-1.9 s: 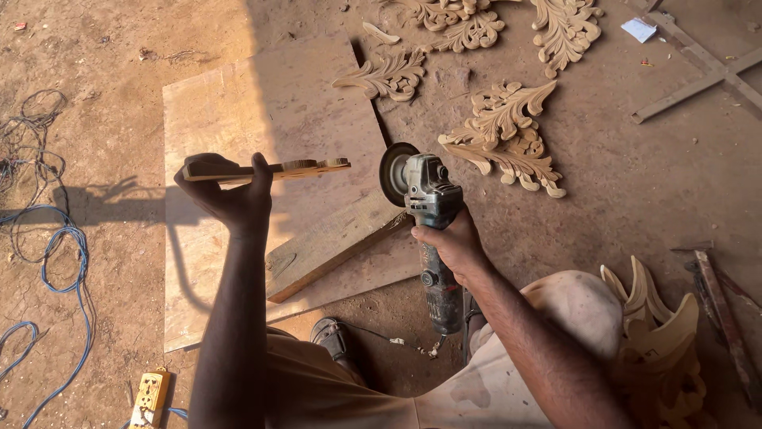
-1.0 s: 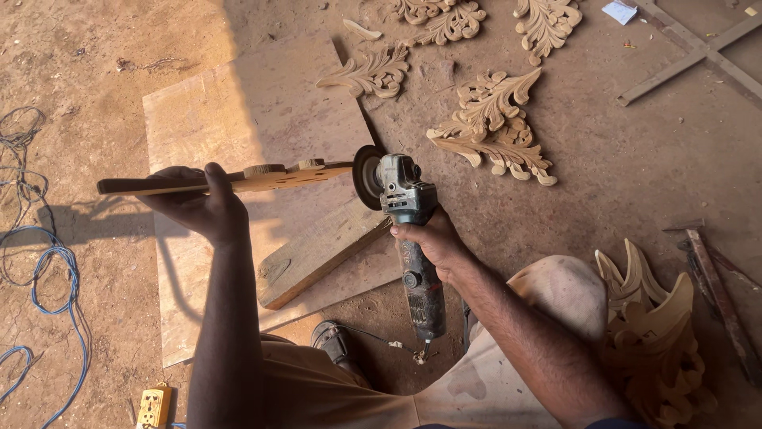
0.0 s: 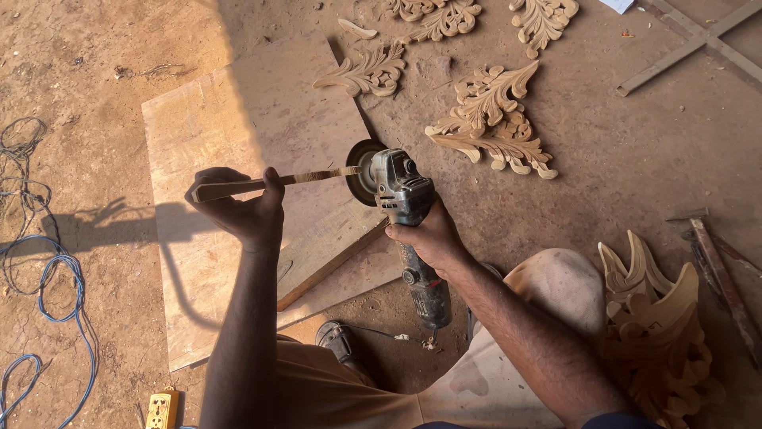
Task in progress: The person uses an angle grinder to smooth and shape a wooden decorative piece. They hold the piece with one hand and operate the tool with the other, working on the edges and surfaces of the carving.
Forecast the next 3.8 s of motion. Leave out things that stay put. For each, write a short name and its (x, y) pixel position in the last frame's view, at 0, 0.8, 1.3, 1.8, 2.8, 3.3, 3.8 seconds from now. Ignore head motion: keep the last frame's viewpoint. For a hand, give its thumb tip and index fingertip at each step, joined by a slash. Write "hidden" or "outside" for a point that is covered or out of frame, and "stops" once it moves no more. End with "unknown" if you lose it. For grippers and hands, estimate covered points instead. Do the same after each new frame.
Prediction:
carved wooden leaf ornament: (274, 181) (230, 188) (267, 183) (272, 185) (281, 184) (294, 186) (272, 191)
left hand: (269, 164)/(222, 179) (202, 177)/(127, 195) (258, 170)/(210, 183) (264, 172)/(210, 184) (278, 173)/(228, 190) (299, 172)/(253, 168) (324, 175)/(288, 180)

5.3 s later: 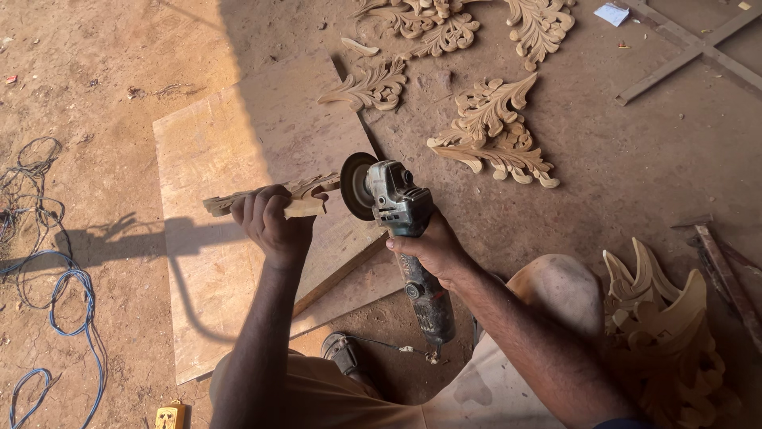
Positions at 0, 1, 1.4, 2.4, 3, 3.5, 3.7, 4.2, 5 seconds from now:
angle grinder: (408, 242) (429, 226) (449, 200) (482, 155) (471, 172) (457, 217) (461, 212) stops
carved wooden leaf ornament: (276, 195) (286, 199) (286, 234) (265, 252) stops
left hand: (321, 187)/(285, 199) (243, 176)/(220, 175) (263, 172)/(254, 180) (390, 203)/(397, 200) (461, 264)/(439, 226) (421, 309)/(427, 249) (418, 297)/(436, 261) (423, 299)/(431, 262) (427, 295)/(431, 253)
right hand: (391, 246)/(393, 229) (411, 225)/(416, 211) (444, 192)/(437, 189) (487, 137)/(474, 134) (474, 164)/(464, 157) (485, 183)/(465, 187) stops

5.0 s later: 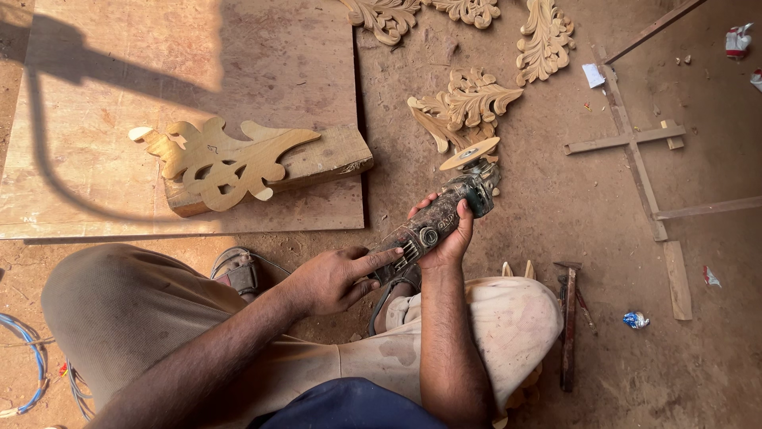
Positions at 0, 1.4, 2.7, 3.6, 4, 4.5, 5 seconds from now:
angle grinder: (437, 219) (430, 220) (401, 219) (328, 245) (312, 248) (325, 244) (307, 244)
carved wooden leaf ornament: (225, 161) (225, 161) (213, 128) (237, 138) (235, 136) (199, 118) (198, 117)
left hand: (378, 285)/(401, 249) (369, 283)/(395, 246) (205, 120)/(190, 119) (262, 147)/(266, 145) (261, 153)/(268, 152) (235, 123)/(235, 123) (250, 136)/(253, 135)
right hand: (465, 201)/(441, 195) (456, 201)/(431, 197) (411, 207)/(406, 203) (314, 236)/(324, 230) (300, 240)/(310, 231) (313, 234)/(322, 228) (289, 237)/(301, 227)

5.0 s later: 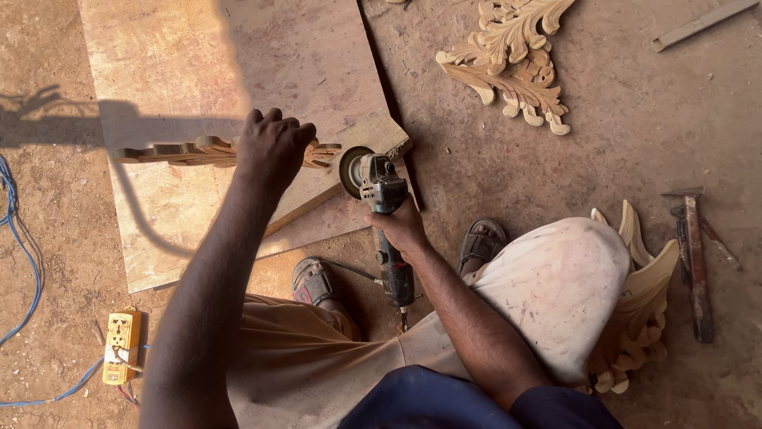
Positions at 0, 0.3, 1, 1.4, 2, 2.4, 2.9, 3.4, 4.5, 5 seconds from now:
angle grinder: (387, 223) (378, 222) (375, 223) (374, 222) (386, 216) (385, 216) (404, 213) (420, 198) (407, 209) (403, 231)
carved wooden leaf ornament: (236, 154) (236, 150) (232, 150) (234, 148) (276, 173) (279, 173) (277, 173) (265, 152) (283, 176) (274, 187)
left hand: (296, 142)/(299, 140) (306, 141)/(311, 141) (302, 143)/(309, 142) (298, 140)/(306, 140) (245, 148)/(258, 150) (257, 156)/(265, 155) (291, 161)/(271, 159) (211, 113)/(213, 136) (290, 169)/(278, 165) (303, 169)/(295, 173)
right hand: (368, 221)/(377, 207) (360, 222)/(366, 207) (360, 216)/(364, 208) (361, 213)/(363, 208) (374, 205)/(379, 205) (375, 206)/(380, 200) (391, 198)/(398, 194) (415, 183)/(417, 182) (399, 195)/(403, 194) (393, 216)/(400, 214)

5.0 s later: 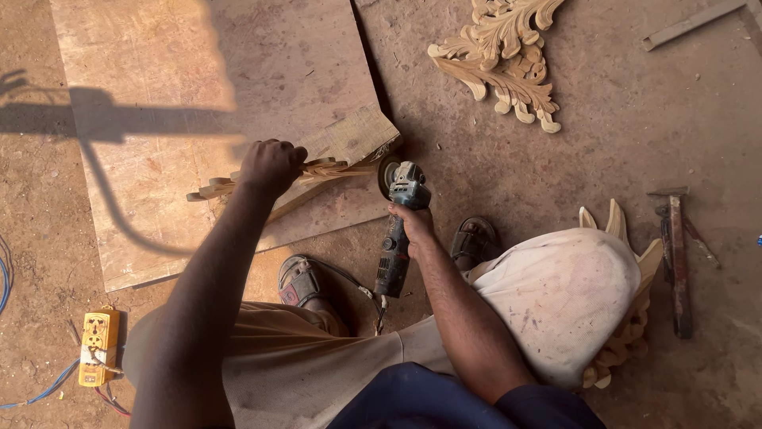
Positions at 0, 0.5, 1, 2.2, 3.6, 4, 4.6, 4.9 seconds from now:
angle grinder: (400, 223) (399, 231) (402, 229) (386, 222) (378, 221) (382, 222) (396, 227) (401, 228)
right hand: (391, 208)/(397, 206) (389, 217)/(396, 216) (390, 218)/(398, 213) (371, 216)/(383, 205) (362, 216)/(373, 204) (365, 218)/(378, 204) (377, 221)/(396, 207) (383, 222)/(405, 208)

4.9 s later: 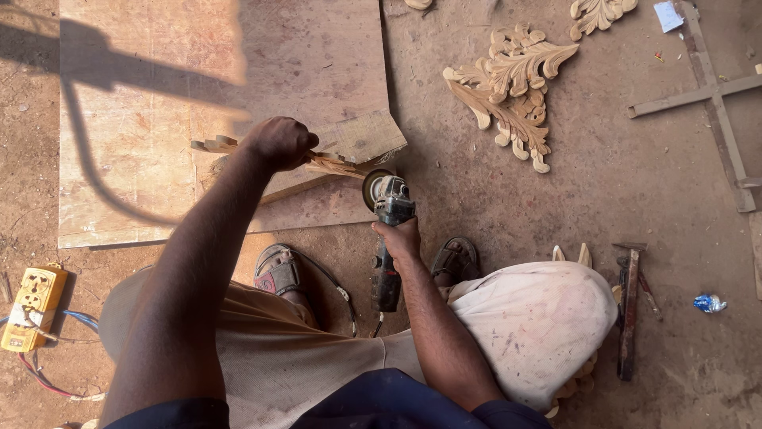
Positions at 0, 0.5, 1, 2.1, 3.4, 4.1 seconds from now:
angle grinder: (389, 235) (407, 237) (400, 227) (406, 198) (406, 189) (390, 199)
carved wooden leaf ornament: (282, 157) (285, 159) (288, 151) (289, 57) (263, 7) (252, 123)
left hand: (310, 155)/(302, 149) (307, 154)/(299, 148) (311, 145)/(300, 140) (233, 67)/(204, 80) (174, 26)/(187, 23) (239, 89)/(194, 101)
right hand: (374, 226)/(395, 216) (396, 224)/(407, 219) (388, 217)/(399, 212) (412, 177)/(410, 175) (410, 172)/(409, 170) (387, 183)/(397, 172)

